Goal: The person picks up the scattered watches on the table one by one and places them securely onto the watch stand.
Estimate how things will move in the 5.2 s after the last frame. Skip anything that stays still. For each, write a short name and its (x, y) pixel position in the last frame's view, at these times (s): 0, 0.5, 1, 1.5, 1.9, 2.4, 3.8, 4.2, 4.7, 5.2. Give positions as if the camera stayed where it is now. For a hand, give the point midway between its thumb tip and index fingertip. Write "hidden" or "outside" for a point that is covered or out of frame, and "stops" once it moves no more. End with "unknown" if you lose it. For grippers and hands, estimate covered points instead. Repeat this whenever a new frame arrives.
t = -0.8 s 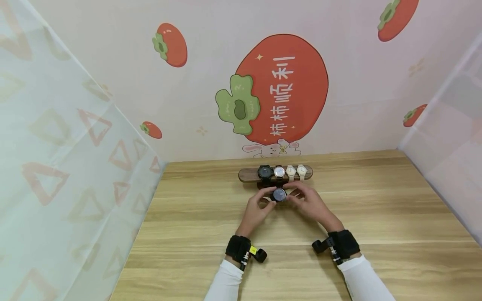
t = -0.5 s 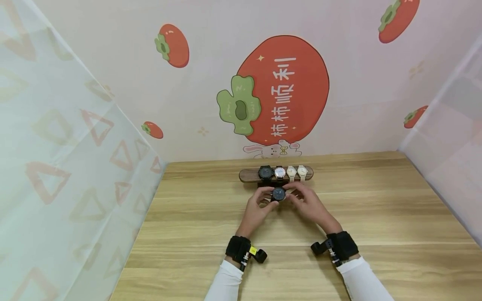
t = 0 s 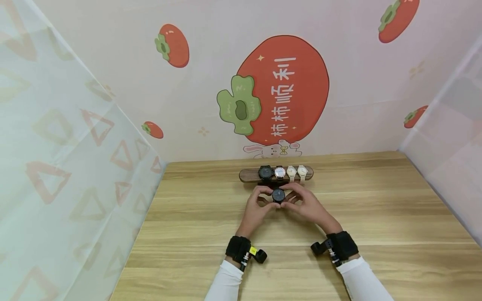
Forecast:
black watch with dark blue dial: (278, 196) (280, 196) (279, 198) (279, 198) (279, 199) (278, 198) (261, 195) (252, 192) (242, 188) (238, 183)
left hand: (274, 199) (275, 199) (277, 199) (277, 199) (277, 200) (276, 200) (260, 196) (250, 193) (241, 188) (236, 185)
right hand: (277, 198) (278, 198) (278, 199) (279, 200) (279, 200) (293, 185) (305, 173) stops

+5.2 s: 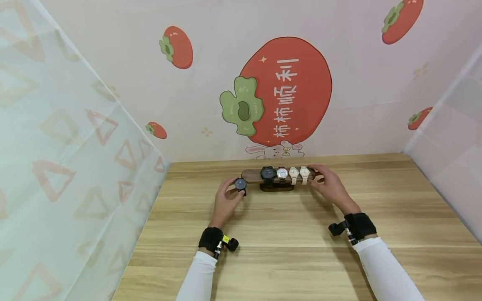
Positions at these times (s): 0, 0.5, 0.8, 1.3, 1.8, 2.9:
black watch with dark blue dial: (240, 184) (237, 179) (239, 176) (244, 175) (247, 175) (253, 174)
left hand: (238, 185) (235, 180) (237, 178) (241, 176) (244, 175) (251, 175)

